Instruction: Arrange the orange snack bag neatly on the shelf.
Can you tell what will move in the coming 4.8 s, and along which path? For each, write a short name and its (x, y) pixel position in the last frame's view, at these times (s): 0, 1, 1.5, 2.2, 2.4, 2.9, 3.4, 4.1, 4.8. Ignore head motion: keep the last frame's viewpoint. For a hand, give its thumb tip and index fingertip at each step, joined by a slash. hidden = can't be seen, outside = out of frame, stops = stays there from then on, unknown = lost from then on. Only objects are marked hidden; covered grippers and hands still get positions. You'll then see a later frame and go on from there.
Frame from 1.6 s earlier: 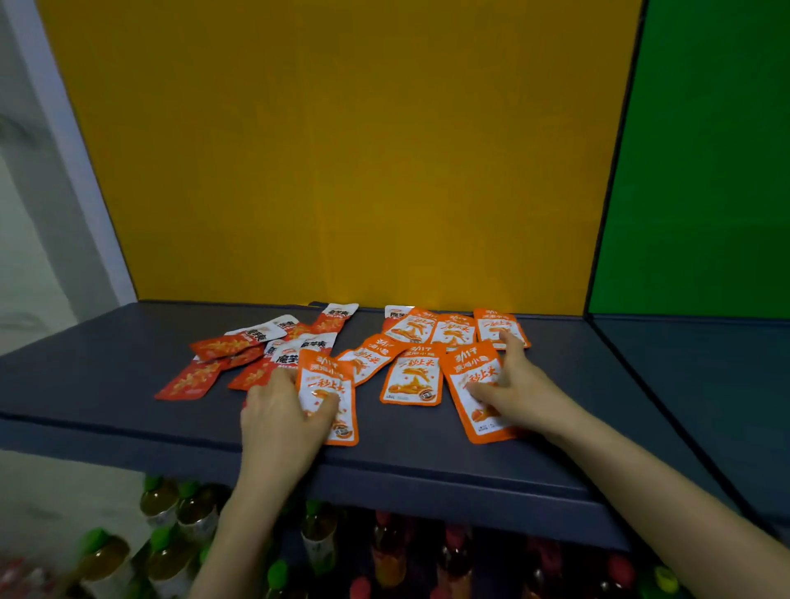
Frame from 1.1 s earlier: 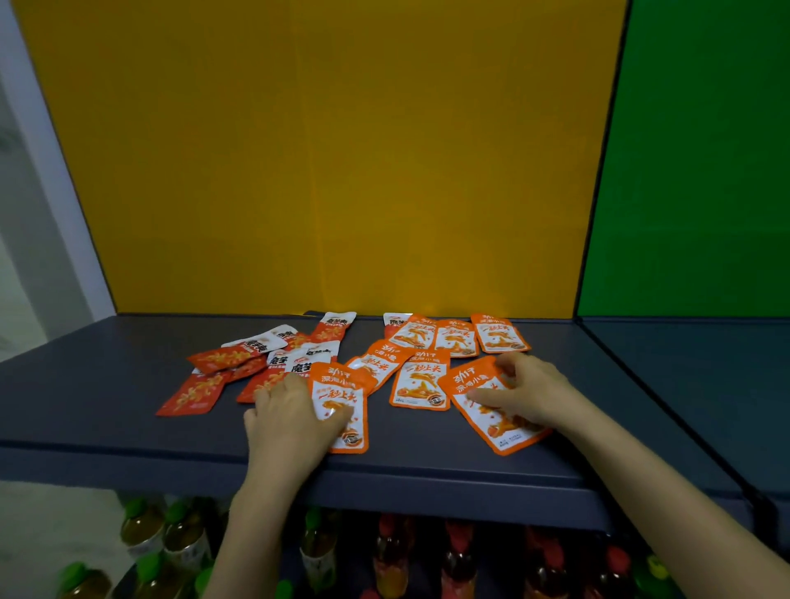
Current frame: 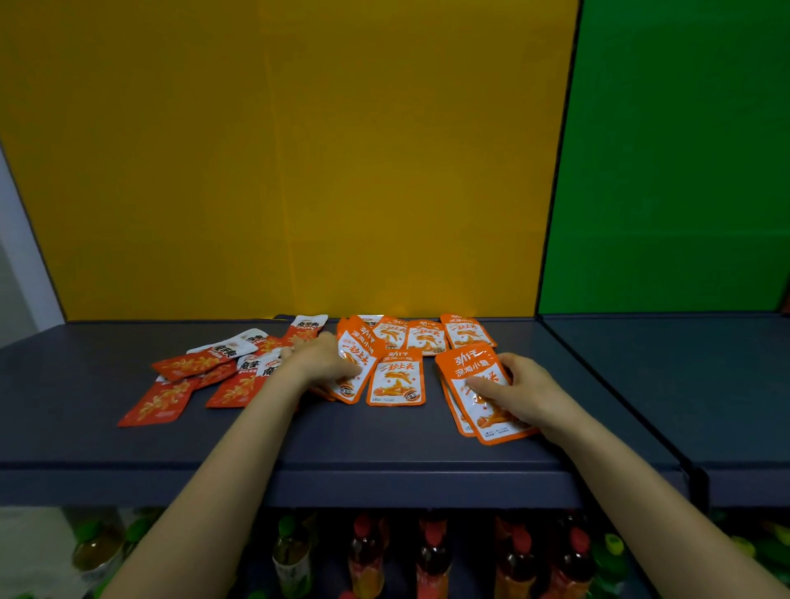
orange snack bag: (353, 367) (488, 285) (574, 301) (535, 300) (535, 301) (561, 306) (587, 301) (594, 309) (616, 316)
orange snack bag: (486, 393) (664, 316) (673, 337) (616, 330) (645, 310) (641, 328) stops
orange snack bag: (462, 399) (621, 312) (638, 340) (586, 333) (599, 331) stops
orange snack bag: (352, 352) (501, 273) (583, 295) (542, 298) (542, 299) (568, 306) (598, 304) (611, 309) (629, 317)
orange snack bag: hidden (512, 300) (598, 313) (557, 313) (559, 314) (586, 321) (615, 315) (689, 330) (694, 330)
left hand: (362, 365)/(338, 360) (514, 285)/(494, 266) (605, 299)/(576, 292) (562, 298)/(535, 290) (563, 299)/(536, 290) (587, 302)/(564, 293) (618, 299)/(600, 297) (607, 302)/(613, 303) (631, 310)/(632, 308)
right hand: (465, 374)/(476, 364) (637, 300)/(638, 290) (653, 325)/(653, 321) (601, 315)/(606, 317) (624, 298)/(629, 302) (629, 313)/(641, 312) (629, 296)/(618, 312) (709, 311)/(707, 329) (696, 291)/(687, 304)

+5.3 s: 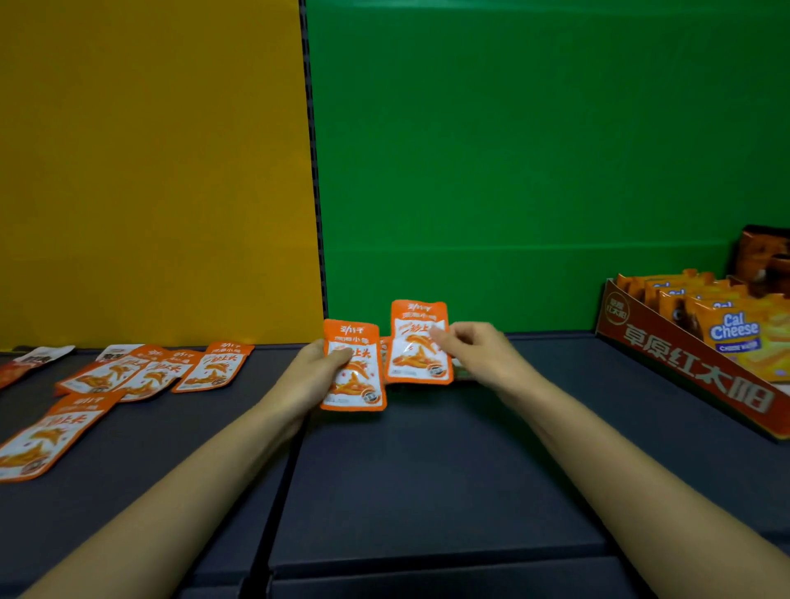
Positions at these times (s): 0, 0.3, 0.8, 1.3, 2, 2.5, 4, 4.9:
orange snack bag: (420, 342) (438, 393) (435, 403) stops
orange snack bag: (353, 366) (357, 400) (369, 414) (368, 408) (359, 407) stops
orange snack bag: (49, 435) (49, 435) (49, 435) (49, 435) (81, 416) (47, 442) (123, 375) (133, 356)
orange snack bag: (111, 371) (111, 371) (111, 371) (111, 371) (111, 371) (111, 371) (125, 376) (155, 352)
orange snack bag: (157, 374) (157, 374) (157, 374) (157, 374) (157, 374) (157, 374) (139, 376) (293, 336)
orange snack bag: (214, 367) (214, 367) (214, 367) (214, 367) (214, 367) (203, 365) (167, 369) (326, 309)
left hand: (354, 346)/(361, 353) (363, 366)/(352, 385) (374, 374)/(338, 400) (367, 355)/(329, 389) (105, 412)/(49, 390) (73, 437)/(43, 382) (138, 368)/(110, 343) (158, 329)/(152, 318)
right hand: (426, 328)/(437, 357) (440, 375)/(474, 395) (439, 381)/(474, 404) (438, 379)/(472, 397) (211, 362)/(219, 366) (182, 357)/(239, 342) (164, 357)/(208, 350) (348, 298)/(366, 291)

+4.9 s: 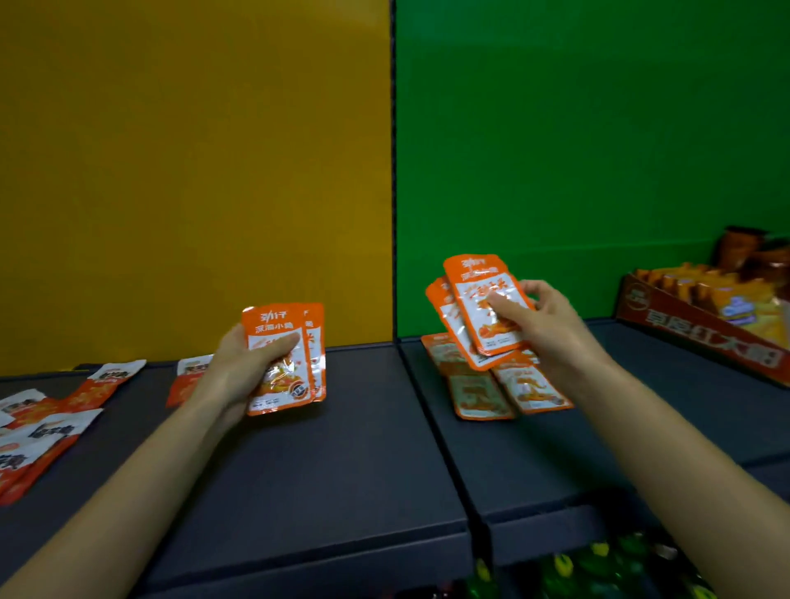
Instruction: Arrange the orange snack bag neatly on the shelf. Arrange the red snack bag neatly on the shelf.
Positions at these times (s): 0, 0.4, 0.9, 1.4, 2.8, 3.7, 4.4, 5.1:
orange snack bag: (278, 358) (442, 372) (443, 386) (425, 383) (567, 415) (578, 428) stops
orange snack bag: (305, 353) (460, 368) (457, 383) (440, 375) (644, 407) (632, 417) (638, 421) (638, 421)
orange snack bag: (463, 327) (578, 380) (568, 381) stops
orange snack bag: (490, 304) (593, 360) (594, 365) (539, 424) (517, 445) stops
left hand: (299, 332)/(286, 323) (452, 346)/(435, 339) (444, 359)/(432, 351) (430, 355)/(408, 349) (559, 392)/(536, 376) (573, 402)/(527, 381) (296, 430)/(292, 421) outside
right hand: (485, 294)/(500, 288) (586, 353)/(599, 352) (594, 355)/(604, 353) (537, 395)/(548, 389) (650, 377)/(665, 417) (642, 389)/(652, 414) (418, 413)/(404, 415) outside/(62, 459)

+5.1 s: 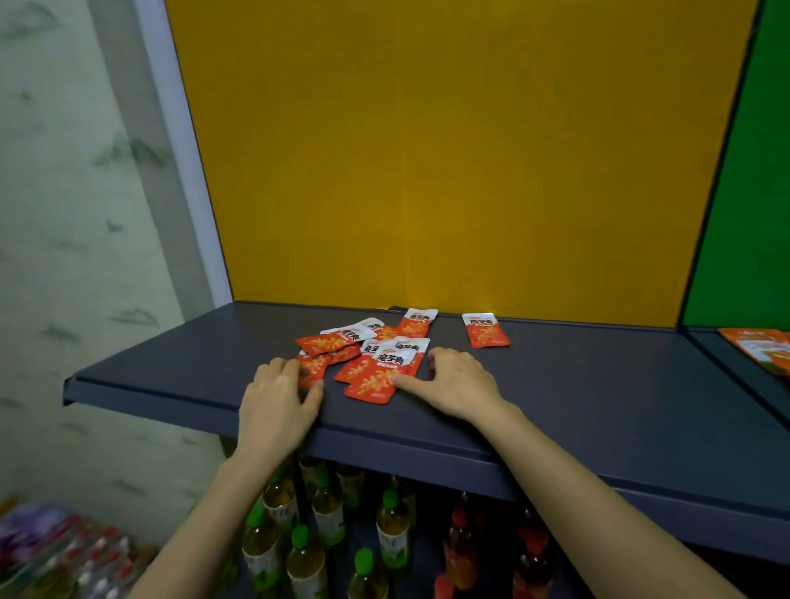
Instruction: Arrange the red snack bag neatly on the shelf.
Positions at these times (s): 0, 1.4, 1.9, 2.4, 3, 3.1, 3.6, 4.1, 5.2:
red snack bag: (310, 369) (291, 344) (299, 348) (294, 324) (330, 332) (327, 323) (379, 290) outside outside
red snack bag: (334, 338) (311, 366) (306, 370) (307, 339) (339, 338) (335, 328) (394, 297) outside outside
red snack bag: (347, 351) (347, 351) (347, 351) (347, 351) (337, 346) (333, 338) (401, 306) outside outside
red snack bag: (383, 372) (396, 349) (411, 339) (414, 339) (417, 336) (420, 332) (555, 328) outside outside
red snack bag: (411, 357) (398, 355) (405, 344) (403, 343) (399, 337) (400, 332) (506, 329) outside outside
left hand: (318, 377)/(302, 376) (299, 338)/(287, 349) (335, 359)/(300, 349) (334, 331)/(330, 330) (363, 346)/(348, 336) (358, 339)/(349, 325) (412, 284)/(402, 267) outside outside
right hand: (390, 373)/(427, 365) (387, 352)/(413, 347) (408, 339)/(432, 335) (411, 338)/(432, 335) (412, 335)/(437, 326) (416, 331)/(442, 318) (542, 323)/(547, 314) outside outside

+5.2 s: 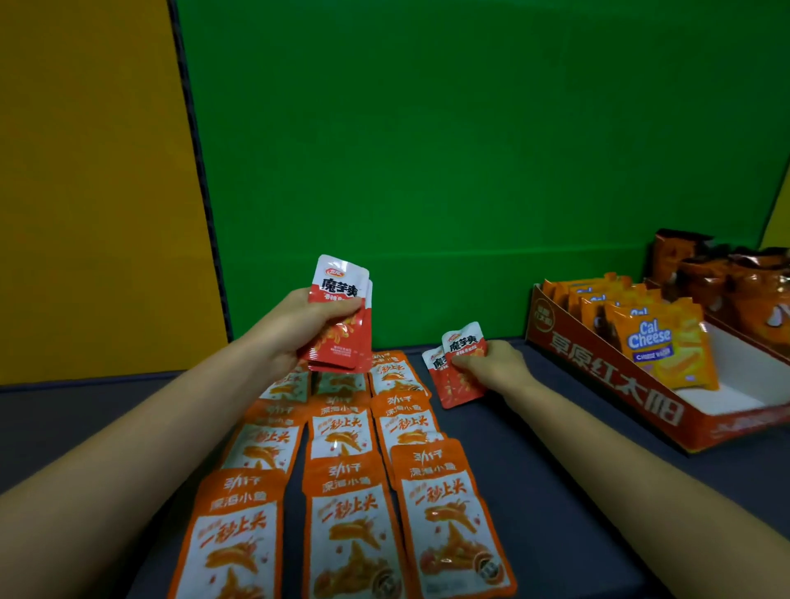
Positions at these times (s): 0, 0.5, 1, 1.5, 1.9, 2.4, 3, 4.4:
red snack bag: (336, 312) (379, 313) (401, 335) (438, 348) (457, 348) (456, 337) (418, 341) (490, 393)
red snack bag: (342, 320) (384, 321) (407, 342) (449, 354) (473, 352) (483, 346) (448, 345) (561, 406)
red snack bag: (349, 327) (380, 329) (403, 347) (450, 360) (474, 359) (487, 352) (531, 349) (539, 370)
red snack bag: (468, 359) (462, 360) (489, 373) hidden hidden hidden (494, 373) (494, 373)
red snack bag: (444, 377) (446, 382) (463, 382) stops
left hand: (368, 302)/(363, 302) (394, 305)/(388, 307) (412, 322)/(407, 328) (450, 337)/(447, 341) (468, 340)/(464, 342) (467, 326)/(455, 332) (429, 329)/(418, 332) (465, 362)/(473, 379)
right hand: (448, 352)/(459, 357) (446, 352)/(452, 363) (486, 355)/(502, 360) (452, 340)/(456, 353) (475, 339)/(476, 350) (491, 324)/(499, 335) (555, 329)/(551, 336) (541, 371)/(550, 406)

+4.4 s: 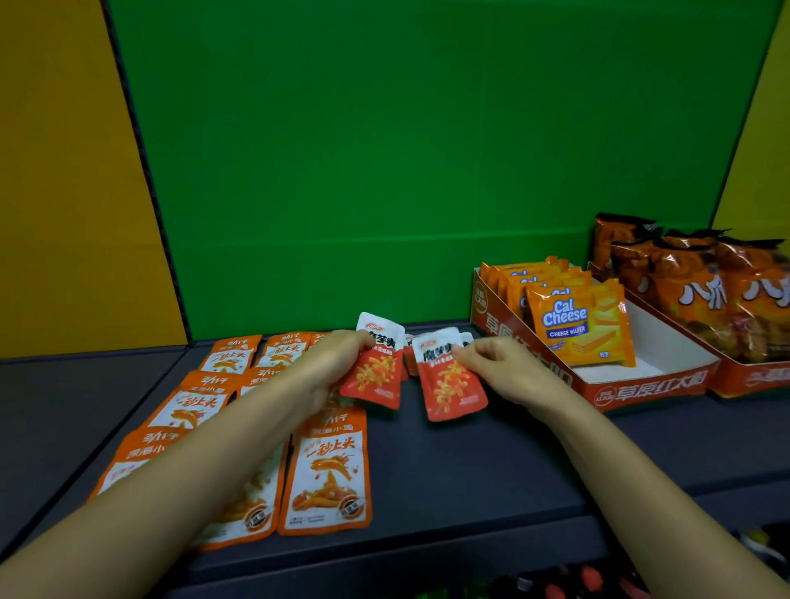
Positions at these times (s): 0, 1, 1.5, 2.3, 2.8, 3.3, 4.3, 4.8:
red snack bag: (375, 361) (391, 394) (397, 381) stops
red snack bag: (447, 374) (440, 395) (461, 384) stops
left hand: (377, 337)/(382, 352) (368, 344)/(335, 350) (59, 380)/(54, 388) outside outside outside outside outside
right hand: (446, 345)/(456, 378) (445, 356)/(469, 372) (149, 370)/(150, 370) outside outside outside outside outside

